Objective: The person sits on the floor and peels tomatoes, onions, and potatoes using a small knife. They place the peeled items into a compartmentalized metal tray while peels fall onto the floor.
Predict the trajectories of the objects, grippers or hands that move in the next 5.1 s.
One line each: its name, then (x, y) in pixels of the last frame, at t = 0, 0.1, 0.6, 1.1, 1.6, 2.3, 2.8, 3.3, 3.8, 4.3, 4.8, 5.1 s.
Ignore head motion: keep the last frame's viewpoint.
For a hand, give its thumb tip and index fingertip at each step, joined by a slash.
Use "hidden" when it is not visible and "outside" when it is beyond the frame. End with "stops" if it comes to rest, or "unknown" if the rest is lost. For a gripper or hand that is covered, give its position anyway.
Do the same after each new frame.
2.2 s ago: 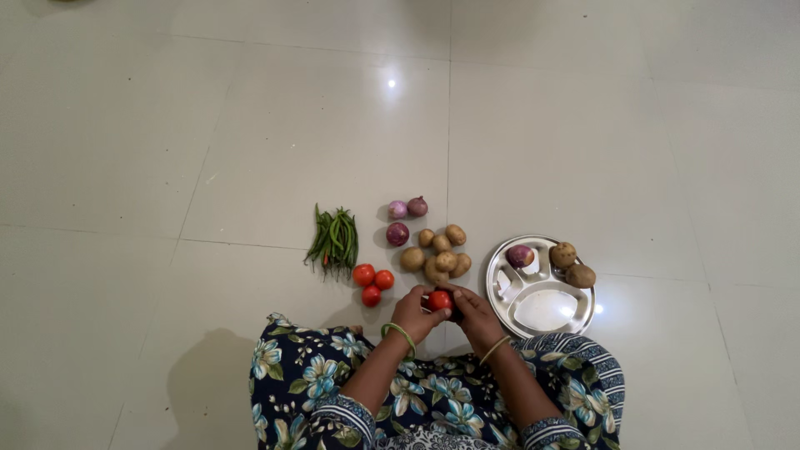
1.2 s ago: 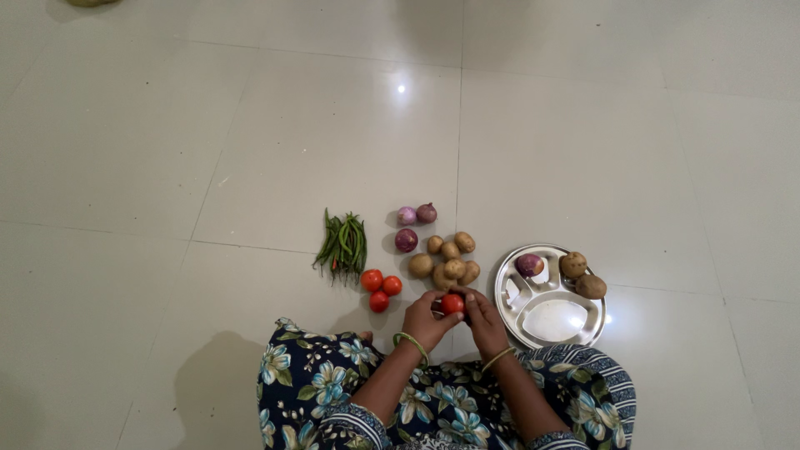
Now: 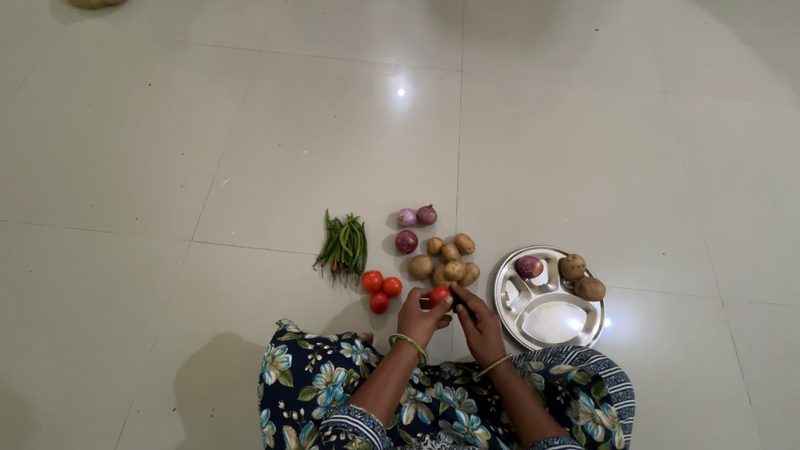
red tomato: (440, 296) (439, 297) (446, 297) (451, 300) (439, 295) (450, 301) (447, 306) (452, 306) (455, 316) (448, 309) (451, 313) (442, 310)
small black cloth: (460, 304) (458, 303) (460, 308) (466, 304) (463, 309) (463, 317) (462, 309) (464, 321) (462, 321) (461, 321) (462, 328) (455, 326)
left hand: (448, 296)/(436, 294) (449, 296)/(438, 300) (447, 300)/(440, 296) (452, 301)/(446, 301) (442, 296)/(433, 288) (453, 305)/(442, 295) (458, 314)/(444, 299) (457, 312)/(444, 294) (462, 329)/(451, 304) (453, 317)/(444, 293) (459, 321)/(442, 300) (446, 316)/(435, 301)
right hand: (458, 306)/(455, 285) (458, 308)/(453, 287) (463, 302)/(456, 285) (467, 301)/(460, 285) (457, 312)/(458, 290) (468, 302)/(458, 293) (464, 313)/(461, 295) (470, 309)/(460, 297) (468, 307)/(456, 297) (466, 312)/(456, 300) (471, 309)/(453, 305) (464, 315)/(451, 306)

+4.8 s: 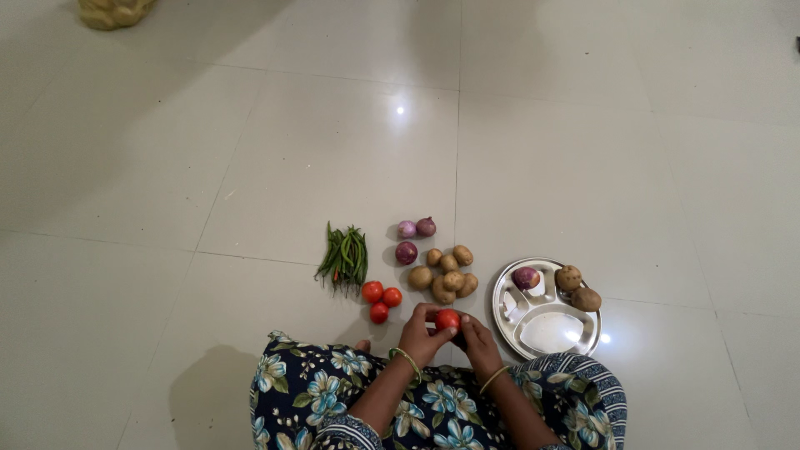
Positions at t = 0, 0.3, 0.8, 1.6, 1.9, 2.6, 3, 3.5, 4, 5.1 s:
left hand: (455, 329)/(438, 307) (443, 324)/(432, 308) (447, 331)/(439, 306) (439, 329)/(432, 301) (449, 344)/(447, 317) (442, 340)/(439, 314) (448, 336)/(442, 311) (454, 342)/(448, 316) (439, 334)/(432, 311) (448, 332)/(440, 309)
right hand: (467, 317)/(449, 313) (460, 322)/(448, 314) (461, 320)/(443, 317) (461, 320)/(443, 315) (463, 320)/(449, 312) (456, 322)/(447, 311) (457, 320)/(446, 311) (455, 324)/(450, 308) (449, 331)/(449, 311) (459, 323)/(451, 309)

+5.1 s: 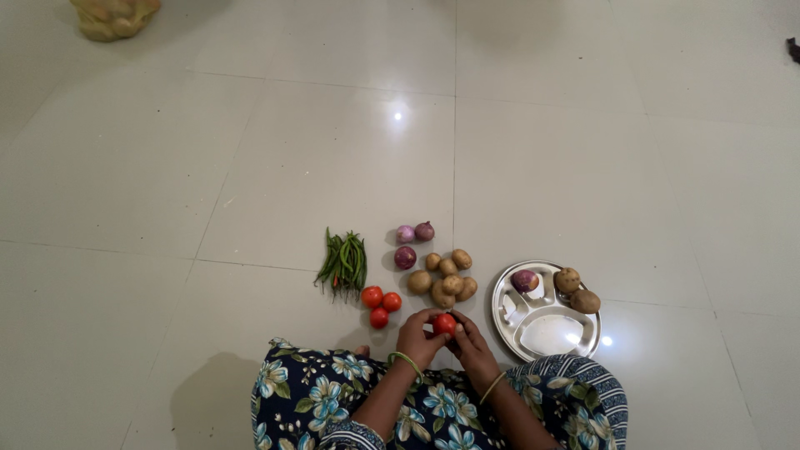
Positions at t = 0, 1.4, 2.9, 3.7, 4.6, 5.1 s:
small black cloth: (454, 339) (465, 329) (459, 333) (465, 331) (462, 324) (459, 327)
left hand: (448, 335)/(440, 312) (464, 305)/(430, 256) (453, 342)/(444, 310) (458, 334)/(448, 304) (454, 329)/(438, 308) (453, 329)/(436, 308)

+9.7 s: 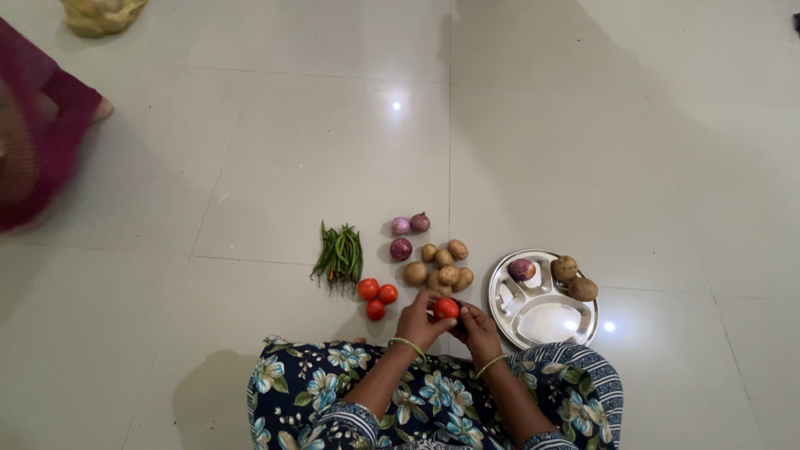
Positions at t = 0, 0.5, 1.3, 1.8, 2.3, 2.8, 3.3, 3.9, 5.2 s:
red tomato: (446, 309) (440, 309) (447, 314) (433, 313) (436, 312) (434, 314) (432, 317) (436, 317) (411, 277)
left hand: (454, 322)/(438, 298) (451, 324)/(437, 298) (452, 327)/(440, 301) (445, 325)/(430, 299) (446, 326)/(433, 298) (445, 330)/(435, 298) (449, 328)/(433, 302) (450, 335)/(434, 303) (431, 286)/(409, 270)
right hand: (464, 308)/(451, 301) (454, 314)/(451, 300) (462, 309)/(454, 298) (449, 318)/(445, 305) (454, 313)/(449, 304) (450, 313)/(446, 303) (445, 321)/(441, 310) (451, 316)/(444, 307) (451, 328)/(446, 318)

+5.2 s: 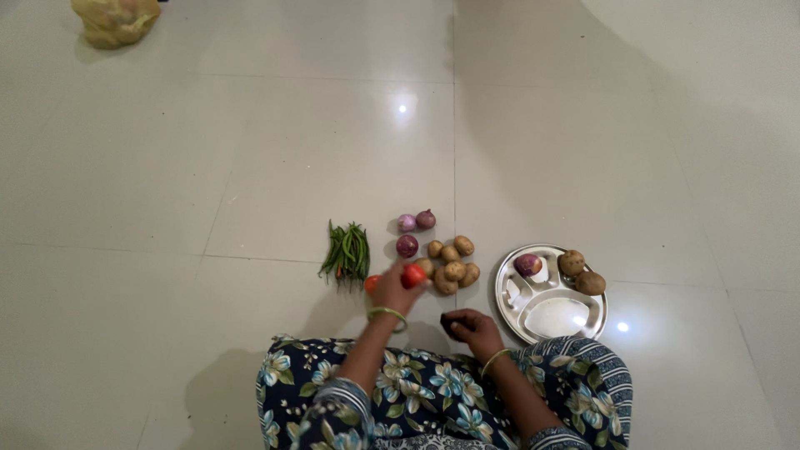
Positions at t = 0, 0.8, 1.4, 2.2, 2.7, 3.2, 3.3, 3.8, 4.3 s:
red tomato: (412, 275) hidden hidden hidden (359, 298) stops
small black cloth: (449, 325) (460, 317) (449, 317) (559, 268) (529, 281) (494, 297) (480, 307) (472, 315) (462, 300)
purple onion: (528, 265) (528, 265) (528, 265) (528, 265) (522, 259) (484, 269) (470, 278) (458, 289) (443, 276)
left hand: (432, 283)/(410, 268) (361, 301)/(353, 292) (361, 300)/(352, 286) (382, 280)/(354, 245) (411, 280)/(398, 253) (455, 296)/(442, 280) (461, 299)/(447, 282) (459, 311)/(451, 292) (449, 298)/(436, 283)
right hand: (453, 326)/(447, 316) (463, 315)/(460, 306) (451, 313)/(451, 307) (552, 262)/(555, 258) (512, 271)/(525, 260) (498, 271)/(483, 274) (485, 283)/(469, 282) (472, 290)/(455, 293) (471, 289)/(461, 288)

